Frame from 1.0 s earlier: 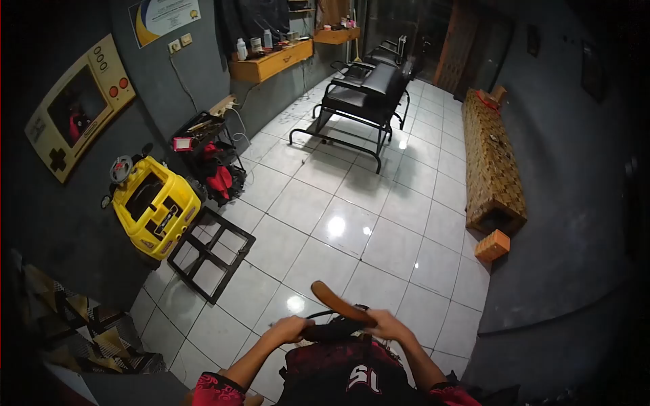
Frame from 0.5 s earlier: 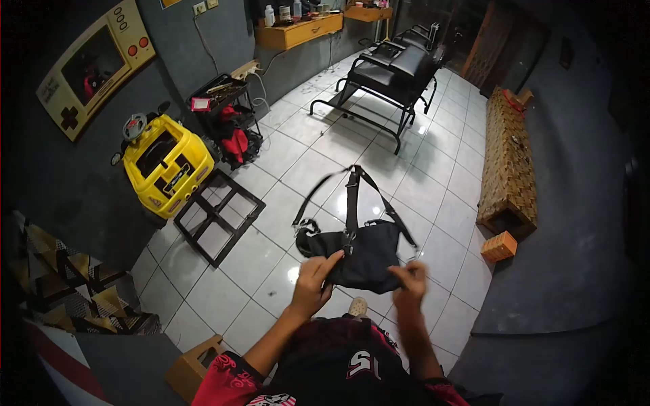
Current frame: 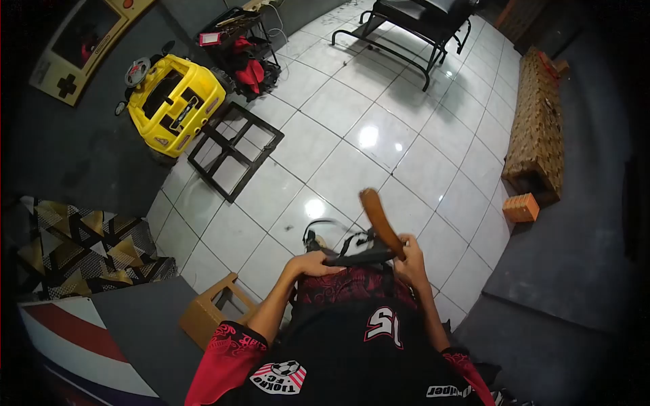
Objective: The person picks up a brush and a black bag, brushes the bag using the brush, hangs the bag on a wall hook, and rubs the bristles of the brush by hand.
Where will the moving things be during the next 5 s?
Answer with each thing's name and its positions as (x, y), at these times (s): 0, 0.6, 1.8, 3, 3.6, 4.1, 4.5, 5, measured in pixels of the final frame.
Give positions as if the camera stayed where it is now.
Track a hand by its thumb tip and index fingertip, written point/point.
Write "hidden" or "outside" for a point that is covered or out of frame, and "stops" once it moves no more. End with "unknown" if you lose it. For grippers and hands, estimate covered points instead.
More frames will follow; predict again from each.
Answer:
wooden hand brush: (382, 223) (449, 230) (462, 244) (562, 257) (589, 320) (591, 334) hidden hidden
black bag with straps: (355, 258) (388, 263) (368, 258) (511, 285) (548, 339) (562, 352) hidden hidden
left hand: (341, 274)/(334, 268) (365, 250)/(373, 254) (309, 219)/(321, 226) (541, 303)/(551, 286) (570, 327)/(578, 324) (581, 340)/(581, 342) unknown
right hand: (397, 256)/(394, 248) (430, 262)/(418, 263) (415, 257)/(408, 265) (526, 292)/(539, 267) (569, 339)/(575, 334) (576, 351)/(582, 353) unknown

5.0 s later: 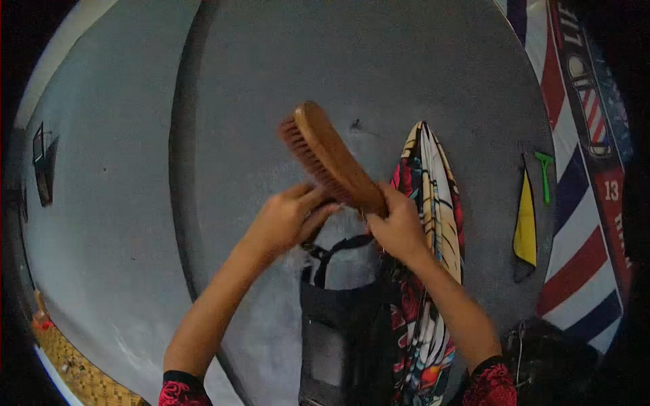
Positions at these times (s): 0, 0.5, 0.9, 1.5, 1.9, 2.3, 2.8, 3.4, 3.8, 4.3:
wooden hand brush: (333, 162) (352, 80) (366, 100) (379, 123) (428, 211) (406, 364) outside hidden hidden hidden
black bag with straps: (345, 335) (381, 236) (354, 241) (367, 257) (350, 263) (350, 263) hidden hidden hidden hidden
left hand: (333, 212)/(329, 196) (347, 113)/(340, 113) (350, 130)/(340, 126) (335, 160)/(331, 143) (335, 266)/(327, 243) (326, 358)/(318, 336) outside unknown
right hand: (364, 213)/(368, 197) (370, 119)/(374, 114) (365, 135)/(371, 135) (368, 163)/(370, 167) (405, 241)/(410, 237) (373, 371)/(376, 367) outside unknown

